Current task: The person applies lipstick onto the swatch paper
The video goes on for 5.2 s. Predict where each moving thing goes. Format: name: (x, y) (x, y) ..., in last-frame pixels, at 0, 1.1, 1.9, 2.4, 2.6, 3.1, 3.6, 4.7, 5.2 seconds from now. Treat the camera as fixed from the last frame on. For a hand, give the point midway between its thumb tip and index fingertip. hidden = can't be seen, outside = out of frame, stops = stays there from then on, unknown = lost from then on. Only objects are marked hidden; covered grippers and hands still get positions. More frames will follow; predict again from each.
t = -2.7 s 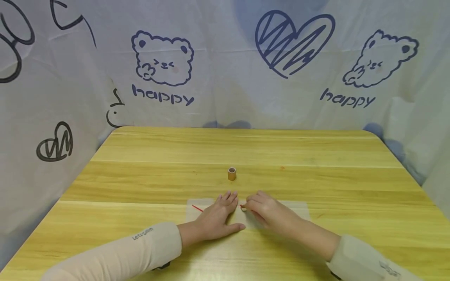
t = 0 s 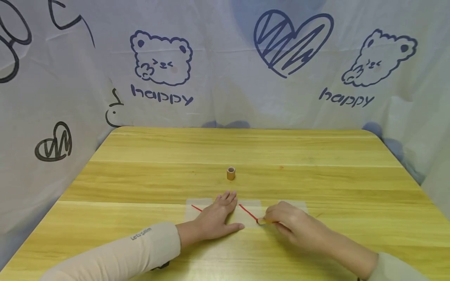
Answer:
gold lipstick tube: (266, 222) (289, 203) (301, 200) (302, 202) (301, 203) (300, 204) (299, 204) (296, 204) (295, 205)
right hand: (264, 218) (284, 203) (294, 200) (295, 201) (291, 200) (294, 203) (292, 203) (289, 205) (288, 205)

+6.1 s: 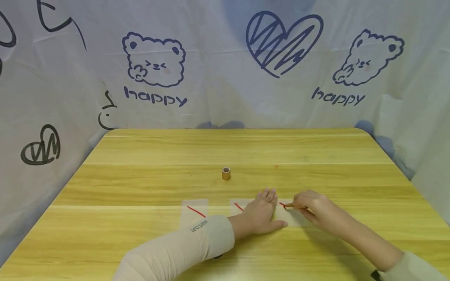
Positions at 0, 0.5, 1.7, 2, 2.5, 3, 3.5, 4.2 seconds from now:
gold lipstick tube: (292, 206) (298, 210) (314, 217) (315, 217) (316, 203) (312, 193) (307, 187) (286, 179)
right hand: (289, 207) (295, 210) (307, 216) (307, 217) (309, 204) (307, 192) (305, 187) (285, 180)

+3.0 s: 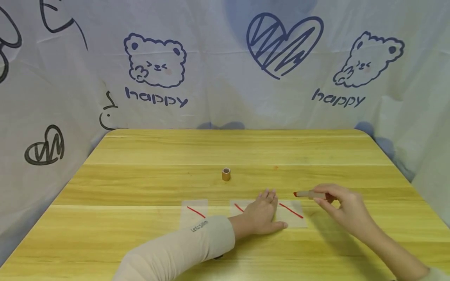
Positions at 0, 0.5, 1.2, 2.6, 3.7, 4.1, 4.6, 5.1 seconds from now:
gold lipstick tube: (311, 194) (307, 188) (286, 180) (240, 189) (237, 195) stops
right hand: (307, 193) (305, 188) (285, 181) (243, 193) (235, 199) (233, 197) stops

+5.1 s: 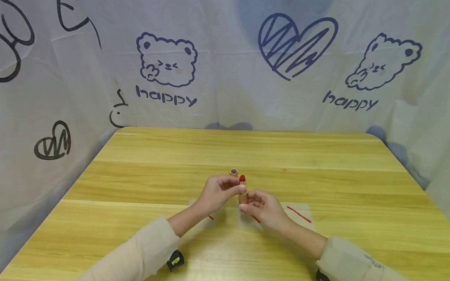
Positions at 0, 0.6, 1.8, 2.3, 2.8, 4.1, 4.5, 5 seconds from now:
gold lipstick tube: (243, 194) (243, 194) (243, 192) (242, 193) (245, 193) (256, 183) stops
left hand: (242, 184) (242, 183) (242, 182) (241, 181) (244, 183) (237, 167) (235, 169) (234, 174)
right hand: (238, 200) (240, 199) (239, 199) (238, 199) (240, 200) (251, 191) stops

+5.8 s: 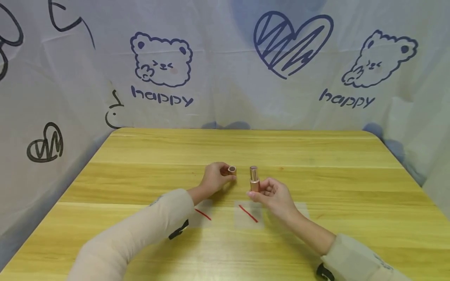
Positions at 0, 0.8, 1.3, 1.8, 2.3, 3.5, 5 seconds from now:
gold lipstick tube: (255, 180) (255, 178) (252, 183) (250, 192) (254, 194) (255, 194) (242, 179)
gold lipstick cap: (231, 172) (236, 175) (232, 185) (230, 195) (230, 200) (237, 195) (240, 167)
left hand: (233, 172) (237, 176) (233, 186) (231, 194) (233, 198) (233, 190) (241, 161)
right hand: (249, 190) (252, 185) (252, 189) (253, 194) (255, 193) (252, 195) (240, 179)

